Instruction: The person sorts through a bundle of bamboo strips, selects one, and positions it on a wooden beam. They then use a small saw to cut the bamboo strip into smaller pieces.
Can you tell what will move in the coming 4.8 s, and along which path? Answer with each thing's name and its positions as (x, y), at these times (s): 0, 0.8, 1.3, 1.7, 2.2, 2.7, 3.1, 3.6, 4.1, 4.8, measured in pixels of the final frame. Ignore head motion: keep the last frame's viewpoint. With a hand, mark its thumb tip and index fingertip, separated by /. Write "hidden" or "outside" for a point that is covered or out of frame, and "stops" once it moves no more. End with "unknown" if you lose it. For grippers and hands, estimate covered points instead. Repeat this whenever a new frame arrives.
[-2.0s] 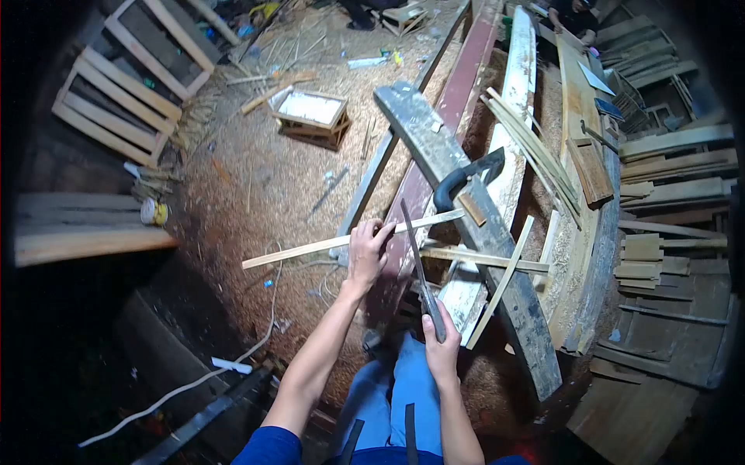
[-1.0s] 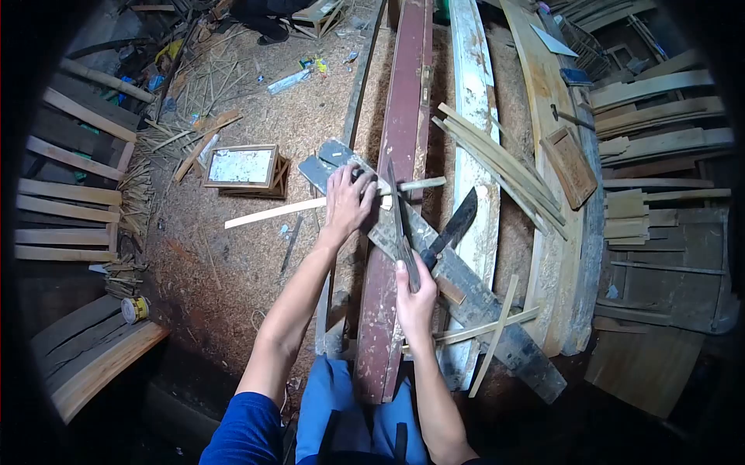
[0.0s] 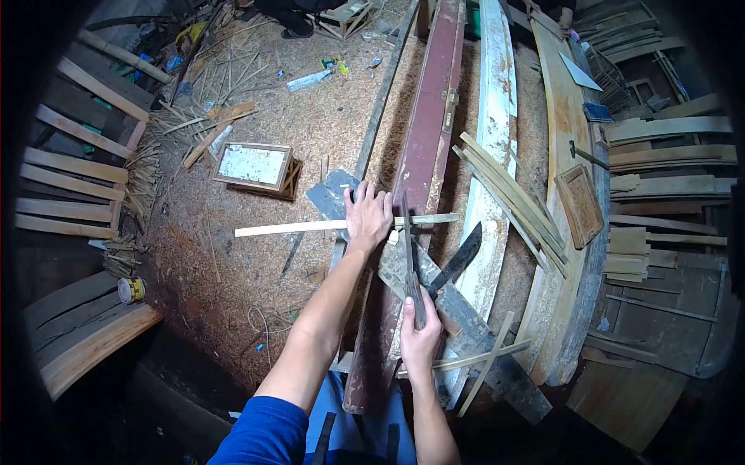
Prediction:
small hand saw: (411, 265) (416, 242) (414, 231) (413, 225) (412, 221) (417, 245) (412, 225) (417, 243) (416, 235) (418, 233)
right hand: (411, 299)/(421, 287) (419, 272)/(425, 261) (421, 259)/(425, 249) (417, 254)/(420, 244) (417, 250)/(419, 241) (421, 275)/(424, 263) (418, 254)/(424, 240) (427, 278)/(428, 263) (424, 264)/(428, 248) (431, 263)/(430, 251)

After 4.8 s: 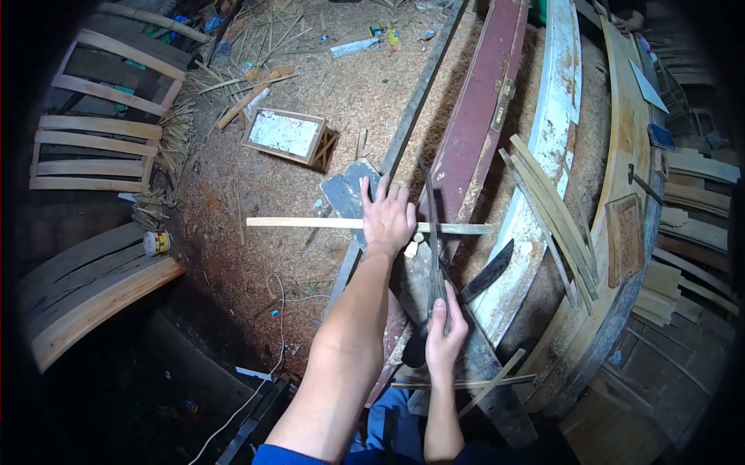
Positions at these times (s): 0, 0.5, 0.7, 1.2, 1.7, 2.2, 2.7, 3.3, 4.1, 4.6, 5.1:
left hand: (411, 207)/(403, 196) (409, 201)/(402, 196) (409, 201)/(403, 197) (414, 206)/(410, 202) (411, 216)/(413, 206) (414, 214)/(412, 204) (414, 220)/(414, 208) (414, 222)/(413, 208) (417, 224)/(415, 213) stops

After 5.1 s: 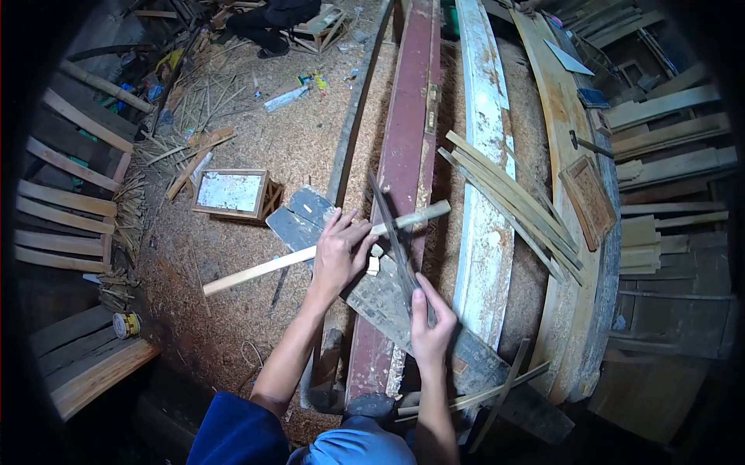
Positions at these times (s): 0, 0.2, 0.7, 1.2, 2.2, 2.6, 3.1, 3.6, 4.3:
long bamboo strip: (328, 249) (328, 248) (330, 250) (374, 247) (463, 241) stops
small hand saw: (403, 258) (406, 273) (402, 261) (456, 289) (527, 264) (498, 257) stops
weathered grey plank: (411, 323) (411, 323) (411, 323) (411, 323) (411, 323) (431, 335) (462, 356) (462, 356) (473, 374)
pair of bamboo strips: (494, 393) (494, 393) (494, 393) (494, 393) (494, 393) (494, 393) (505, 391) (498, 405) (591, 346)
left hand: (374, 236)/(371, 225) (372, 238)/(370, 225) (375, 242)/(372, 229) (420, 257)/(422, 238) (488, 257)/(504, 238) (421, 341)/(439, 315) (449, 427)/(467, 390) (452, 408)/(472, 389) (532, 381)/(545, 362)
right hand: (417, 292)/(421, 277) (420, 306)/(419, 292) (415, 295)/(418, 281) (476, 342)/(483, 321) (533, 307)/(550, 284) (476, 308)/(495, 283) (479, 409)/(517, 372) (490, 407)/(494, 400) (584, 353)/(591, 337)

